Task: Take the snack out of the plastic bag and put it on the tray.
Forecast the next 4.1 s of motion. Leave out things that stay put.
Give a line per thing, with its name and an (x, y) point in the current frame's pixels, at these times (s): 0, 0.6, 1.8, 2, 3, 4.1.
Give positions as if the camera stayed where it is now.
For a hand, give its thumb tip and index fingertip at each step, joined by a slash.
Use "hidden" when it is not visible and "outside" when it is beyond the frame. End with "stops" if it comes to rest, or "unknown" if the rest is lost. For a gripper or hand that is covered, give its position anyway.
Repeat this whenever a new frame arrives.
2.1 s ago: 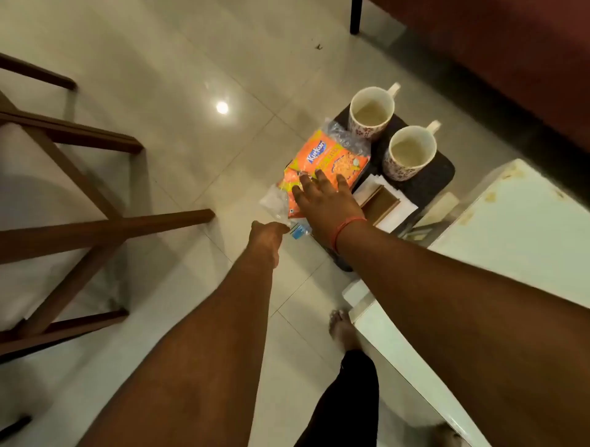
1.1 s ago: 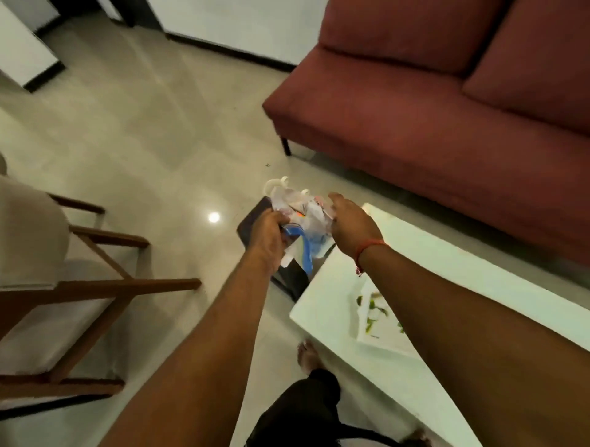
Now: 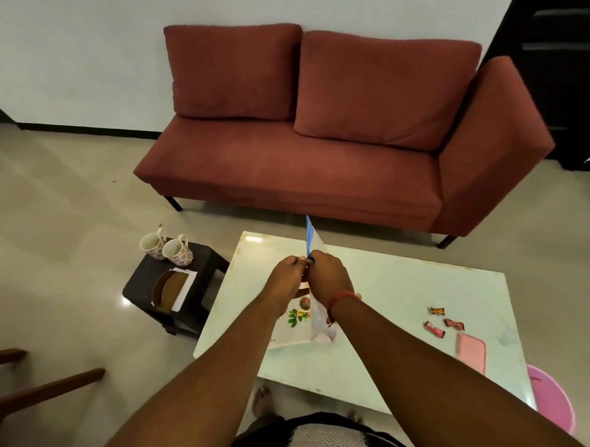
clear zip bag with blue seal: (316, 277) (275, 274) (335, 271) (329, 283) (236, 286) (288, 283)
orange Kurkure snack packet: hidden hidden hidden hidden (240, 297) (285, 286)
left hand: (301, 259)/(310, 263) (275, 251)/(282, 257) (297, 256)/(299, 258) (295, 257)/(298, 257) (203, 273)/(205, 272) (251, 269)/(255, 265)
right hand: (312, 262)/(308, 263) (285, 259)/(278, 262) (328, 275)/(326, 268) (316, 296)/(311, 295) (317, 272)/(311, 280) (271, 296)/(266, 284)

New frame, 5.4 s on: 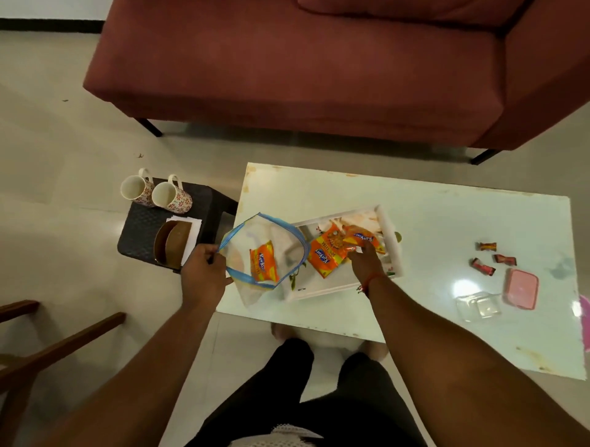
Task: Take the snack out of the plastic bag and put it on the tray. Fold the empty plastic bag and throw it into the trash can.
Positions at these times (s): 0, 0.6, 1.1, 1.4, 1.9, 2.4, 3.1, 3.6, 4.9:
clear zip bag with blue seal: (263, 256) (299, 256) (369, 261) (341, 260) (269, 256) (235, 254) (325, 243) (399, 233) (453, 291)
orange Kurkure snack packet: (264, 263) (291, 261) (348, 257) (342, 238) (371, 233) (313, 254) (325, 266) stops
left hand: (219, 254)/(219, 250) (263, 243)/(267, 240) (314, 248)/(320, 243) (296, 253)/(300, 249) (225, 254)/(227, 252) (194, 252)/(195, 246) (296, 238)/(300, 234) (391, 238)/(399, 236) (397, 211)/(399, 212)
right hand: (350, 254)/(356, 241) (331, 245)/(322, 243) (356, 260)/(357, 257) (345, 242)/(341, 241) (391, 221)/(387, 219) (324, 253)/(316, 251) (347, 251)/(344, 239) (416, 258)/(400, 239) (567, 256)/(559, 256)

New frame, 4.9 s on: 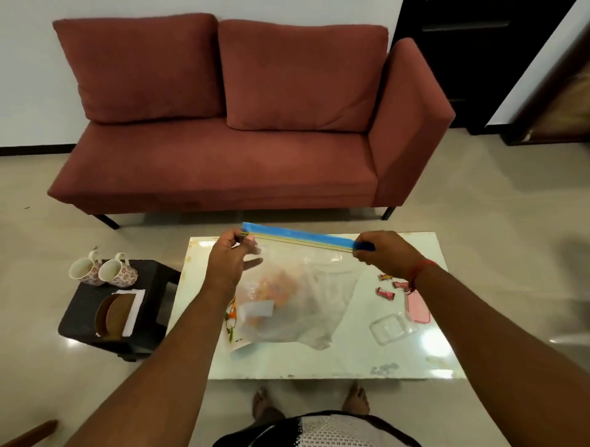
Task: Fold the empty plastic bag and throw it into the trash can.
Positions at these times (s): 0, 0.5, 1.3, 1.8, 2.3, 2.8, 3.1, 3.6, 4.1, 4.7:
clear zip bag with blue seal: (297, 286) (313, 251) (304, 262) (293, 263) (293, 246) (299, 222) (298, 224) (297, 234) (295, 238) (325, 264)
left hand: (251, 239)/(252, 239) (248, 220)/(251, 225) (256, 248)/(260, 234) (242, 243)/(241, 233) (282, 202)/(276, 189) (282, 207)/(279, 209) (277, 209)/(277, 202) (259, 200)/(275, 206) (255, 215)/(271, 218) (309, 243)/(325, 239)
right hand: (356, 252)/(355, 253) (352, 250)/(350, 245) (344, 239)/(348, 223) (337, 237)/(336, 231) (314, 236)/(306, 237) (316, 215)/(312, 212) (314, 219)/(313, 209) (325, 213)/(313, 205) (315, 233)/(307, 214) (334, 254)/(342, 244)

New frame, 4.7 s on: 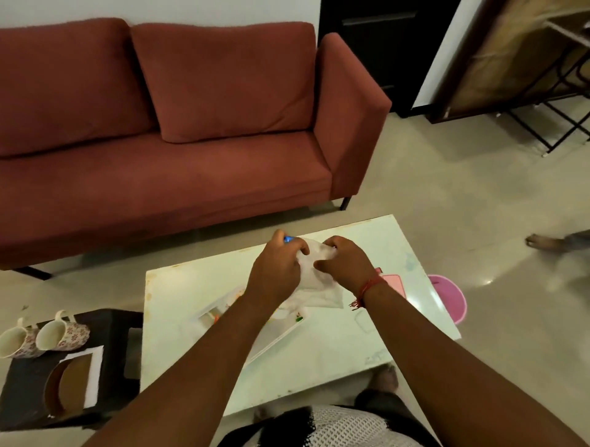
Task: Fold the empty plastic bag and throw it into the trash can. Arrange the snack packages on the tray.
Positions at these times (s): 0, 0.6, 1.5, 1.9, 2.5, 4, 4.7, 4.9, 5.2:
clear zip bag with blue seal: (312, 277) (432, 232) (448, 284) (444, 289) (467, 281) hidden hidden hidden hidden
orange Kurkure snack packet: (257, 307) (257, 307) (257, 307) (257, 307) (257, 307) (257, 307) (272, 295) (279, 286) (274, 274)
left hand: (290, 258)/(305, 250) (421, 244)/(427, 227) (411, 279)/(396, 260) (410, 280)/(395, 262) (422, 275)/(403, 257) (255, 321)/(236, 311) (262, 316)/(257, 317) (265, 308)/(262, 301) (270, 306)/(264, 289)
right hand: (316, 263)/(322, 250) (429, 241)/(416, 229) (451, 287)/(447, 290) (444, 291)/(444, 287) (437, 280)/(443, 275) (272, 329)/(284, 312) (282, 303)/(281, 302) (295, 281)/(294, 273) (287, 262)/(283, 249)

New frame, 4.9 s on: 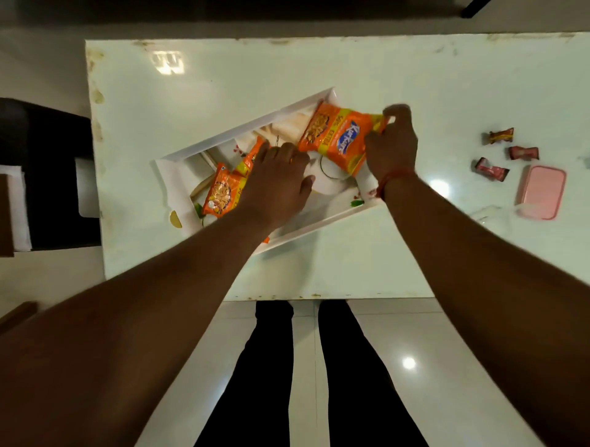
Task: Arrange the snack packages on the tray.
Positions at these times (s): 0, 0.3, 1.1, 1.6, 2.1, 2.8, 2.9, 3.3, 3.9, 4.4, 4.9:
orange Kurkure snack packet: (255, 159) (255, 159) (255, 159) (275, 163) (266, 135) (349, 183) (347, 178) (352, 171) (357, 174) (368, 176) (368, 176)
orange Kurkure snack packet: (338, 136) (335, 110) stops
orange Kurkure snack packet: (230, 195) (230, 195) (230, 195) (230, 195) (230, 195) (230, 195) (230, 195) (230, 195) (230, 195) (244, 196) (291, 163)
left hand: (310, 177)/(305, 160) (315, 172)/(311, 137) (281, 146)/(271, 117) (267, 141)/(254, 120) (224, 110)/(226, 124) (321, 212)/(315, 199) (332, 207)/(326, 190) (349, 197)/(342, 181) (285, 198)/(289, 183) (230, 207)/(227, 189) (282, 183)/(273, 158)
right hand: (379, 137)/(380, 118) (375, 88)/(372, 54) (346, 131)/(350, 114) (286, 174)/(284, 170) (302, 153)/(304, 150) (375, 154)/(372, 154) (373, 145)/(372, 144) (385, 151)/(382, 143) (383, 174)/(387, 155) (270, 207)/(267, 201) (324, 159)/(323, 152)

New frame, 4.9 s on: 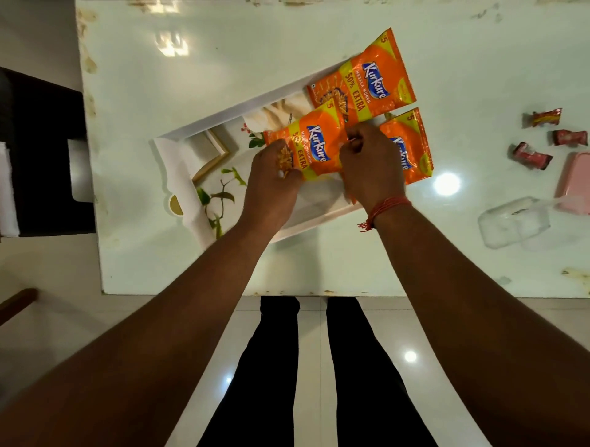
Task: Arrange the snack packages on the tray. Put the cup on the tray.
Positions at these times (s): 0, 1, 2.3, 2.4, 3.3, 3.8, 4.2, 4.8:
orange Kurkure snack packet: (307, 145) (331, 138) hidden hidden (339, 143) stops
white floral mug: hidden hidden outside outside outside (226, 122) (260, 127) (259, 121)
white floral mug: hidden hidden outside outside outside (261, 187) (281, 196) (278, 192)
left hand: (298, 167)/(287, 139) (297, 157)/(286, 135) outside outside outside (228, 159)/(250, 115) (246, 153)/(285, 126) (241, 143)/(284, 123)
right hand: (346, 140)/(344, 133) (320, 154)/(333, 119) outside outside outside (241, 204)/(270, 149) (259, 214)/(288, 164) (251, 209)/(288, 157)

